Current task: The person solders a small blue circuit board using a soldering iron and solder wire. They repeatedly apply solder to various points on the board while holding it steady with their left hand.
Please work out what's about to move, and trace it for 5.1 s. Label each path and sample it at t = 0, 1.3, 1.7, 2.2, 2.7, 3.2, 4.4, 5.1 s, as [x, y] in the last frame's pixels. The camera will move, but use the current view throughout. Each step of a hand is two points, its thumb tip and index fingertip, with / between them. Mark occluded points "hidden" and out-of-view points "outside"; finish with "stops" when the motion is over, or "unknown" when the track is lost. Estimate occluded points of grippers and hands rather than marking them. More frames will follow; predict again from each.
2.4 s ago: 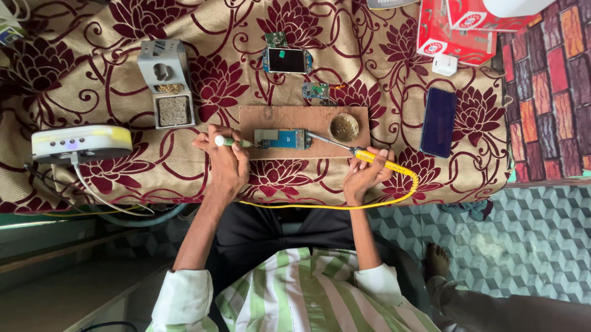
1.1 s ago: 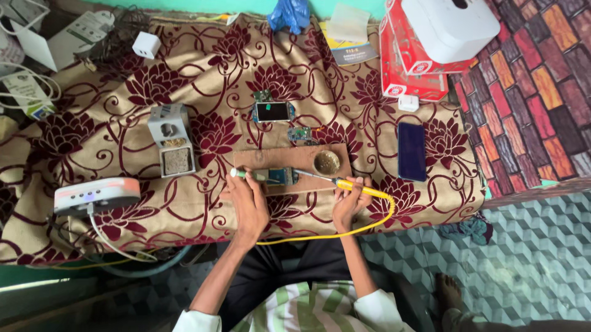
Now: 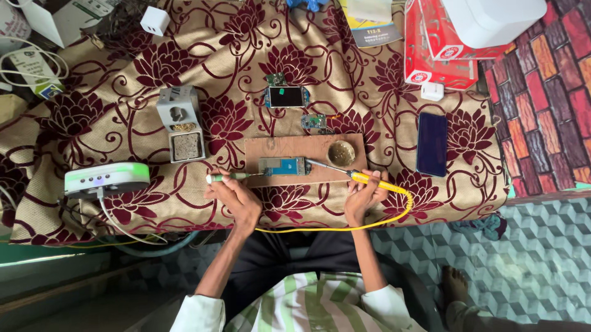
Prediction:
green screwdriver with white cap: [233, 176] [233, 176] [251, 158] [308, 97] [321, 112] [342, 90] [312, 114] [222, 151]
small square blue-green circuit board: [314, 122] [314, 122] [314, 122] [314, 122] [314, 122] [334, 103] [328, 119] [329, 117]
left hand: [229, 180]/[231, 178] [233, 181]/[234, 179] [259, 154]/[257, 149] [308, 105]/[301, 92] [322, 116]/[309, 116] [333, 97]/[324, 97] [299, 120]/[296, 125] [222, 150]/[226, 146]

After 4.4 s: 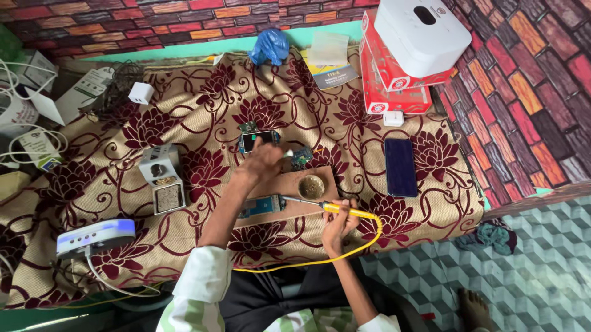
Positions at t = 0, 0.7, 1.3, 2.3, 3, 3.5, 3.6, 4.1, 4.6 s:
green screwdriver with white cap: [285, 155] [193, 201] [203, 201] [211, 133] [206, 202] [214, 204] [218, 206] [210, 208] [212, 211]
left hand: [273, 162]/[271, 166] [192, 200]/[197, 196] [198, 200]/[205, 194] [218, 126]/[226, 127] [199, 200]/[210, 193] [214, 202]/[218, 198] [216, 203]/[220, 198] [206, 208]/[214, 199] [208, 210]/[217, 203]
right hand: [345, 202]/[337, 206] [357, 205]/[344, 206] [356, 204]/[344, 206] [356, 201]/[343, 204] [362, 204]/[346, 204] stops

